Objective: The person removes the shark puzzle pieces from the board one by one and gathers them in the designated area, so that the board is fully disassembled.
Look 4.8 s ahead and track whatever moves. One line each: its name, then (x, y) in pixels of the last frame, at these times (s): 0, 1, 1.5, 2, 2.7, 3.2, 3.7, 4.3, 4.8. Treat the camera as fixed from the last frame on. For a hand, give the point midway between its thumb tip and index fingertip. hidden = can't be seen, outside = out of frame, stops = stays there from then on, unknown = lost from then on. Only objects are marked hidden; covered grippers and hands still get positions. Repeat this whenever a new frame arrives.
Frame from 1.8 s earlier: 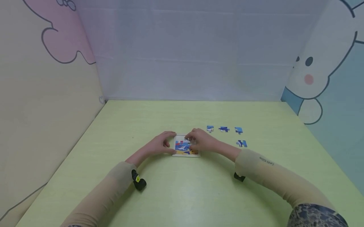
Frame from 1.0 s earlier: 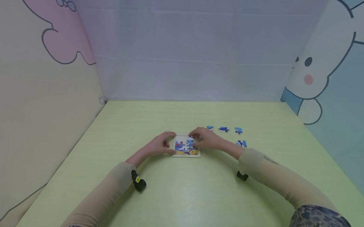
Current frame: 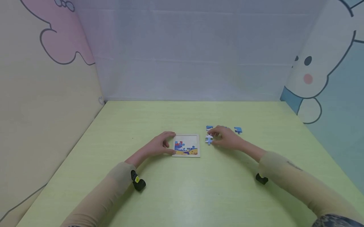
light blue and white puzzle piece: (209, 140) (226, 143) stops
right hand: (209, 139) (226, 142) (225, 142) (225, 142) (225, 142) (225, 143) (211, 136) (188, 140) (181, 146)

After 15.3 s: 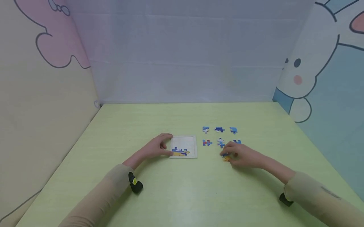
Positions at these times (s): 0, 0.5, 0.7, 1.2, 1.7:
orange and blue corner puzzle piece: (227, 157) (237, 156) (240, 156) (242, 156) hidden
right hand: (225, 158) (235, 157) (237, 157) (240, 157) unknown

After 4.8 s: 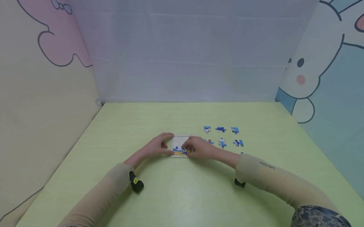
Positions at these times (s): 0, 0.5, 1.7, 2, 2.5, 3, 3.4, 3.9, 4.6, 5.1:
blue, white and yellow edge puzzle piece: (185, 152) (186, 152) (215, 153) (221, 154) (224, 156) (225, 158) stops
right hand: (184, 152) (186, 151) (216, 153) (221, 154) (225, 157) (226, 158) (226, 159) (226, 159) (224, 159) (219, 157)

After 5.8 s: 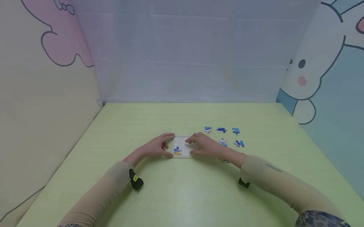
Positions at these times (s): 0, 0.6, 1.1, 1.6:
right hand: (187, 148) (178, 151) (178, 151) unknown

